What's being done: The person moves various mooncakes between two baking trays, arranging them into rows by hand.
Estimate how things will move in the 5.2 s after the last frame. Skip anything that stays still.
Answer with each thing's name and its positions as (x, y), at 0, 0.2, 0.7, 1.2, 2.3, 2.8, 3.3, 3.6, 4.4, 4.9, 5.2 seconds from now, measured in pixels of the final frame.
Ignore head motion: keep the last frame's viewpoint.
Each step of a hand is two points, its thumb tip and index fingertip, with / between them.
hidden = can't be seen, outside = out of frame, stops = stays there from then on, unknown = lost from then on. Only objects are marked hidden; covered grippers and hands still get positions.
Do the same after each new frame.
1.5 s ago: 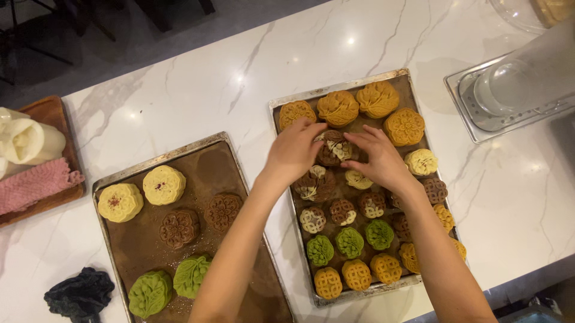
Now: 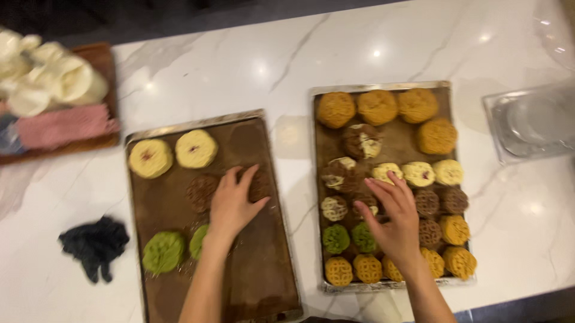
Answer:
large brown mooncake: (258, 186) (255, 187) (354, 158) (411, 136) (400, 137) (400, 138) (399, 149) stops
large green mooncake: (203, 242) (203, 242) (203, 242) (203, 242) (203, 242) (203, 242) (203, 242) (203, 242) (189, 226) (270, 229) (255, 251)
left hand: (266, 199)/(255, 165) (261, 202)/(250, 169) (352, 182)/(348, 137) (411, 159)/(414, 121) (300, 184)/(298, 166) (294, 194)/(291, 173) (166, 277)/(151, 267) (233, 249)/(203, 224) (193, 227)/(186, 199) (279, 244)/(272, 205) (246, 246)/(265, 215)
right hand: (359, 203)/(366, 182) (414, 195)/(429, 175) (446, 182)/(462, 163) (458, 186)/(472, 168) (387, 156)/(408, 122) (390, 152)/(413, 120) (316, 269)/(317, 239) (277, 292)/(272, 269) (273, 292)/(270, 268) (287, 300)/(283, 280) (282, 298)/(281, 269)

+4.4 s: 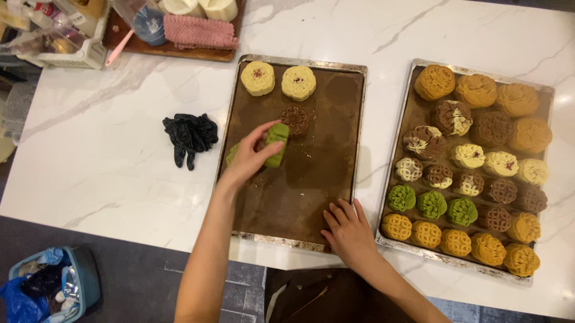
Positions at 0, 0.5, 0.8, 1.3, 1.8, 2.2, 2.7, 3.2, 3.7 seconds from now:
large green mooncake: (276, 144) (342, 172) (334, 179) (332, 189) (333, 176) (328, 174) stops
large brown mooncake: (295, 121) (295, 121) (295, 121) (295, 121) (295, 121) (293, 117) (290, 113) (307, 118) (341, 129)
left hand: (281, 145)/(273, 125) (344, 190)/(348, 152) (332, 168)/(344, 155) (310, 167)/(350, 169) (344, 192)/(334, 156) (328, 141)/(307, 109) (300, 120)/(287, 98) (297, 102)/(311, 98) (352, 131)/(339, 104)
right hand: (324, 231)/(327, 210) (343, 236)/(344, 218) (345, 229)/(352, 202) (327, 228)/(332, 197) (374, 194)/(375, 180) (371, 200)/(374, 185) (330, 233)/(329, 216) stops

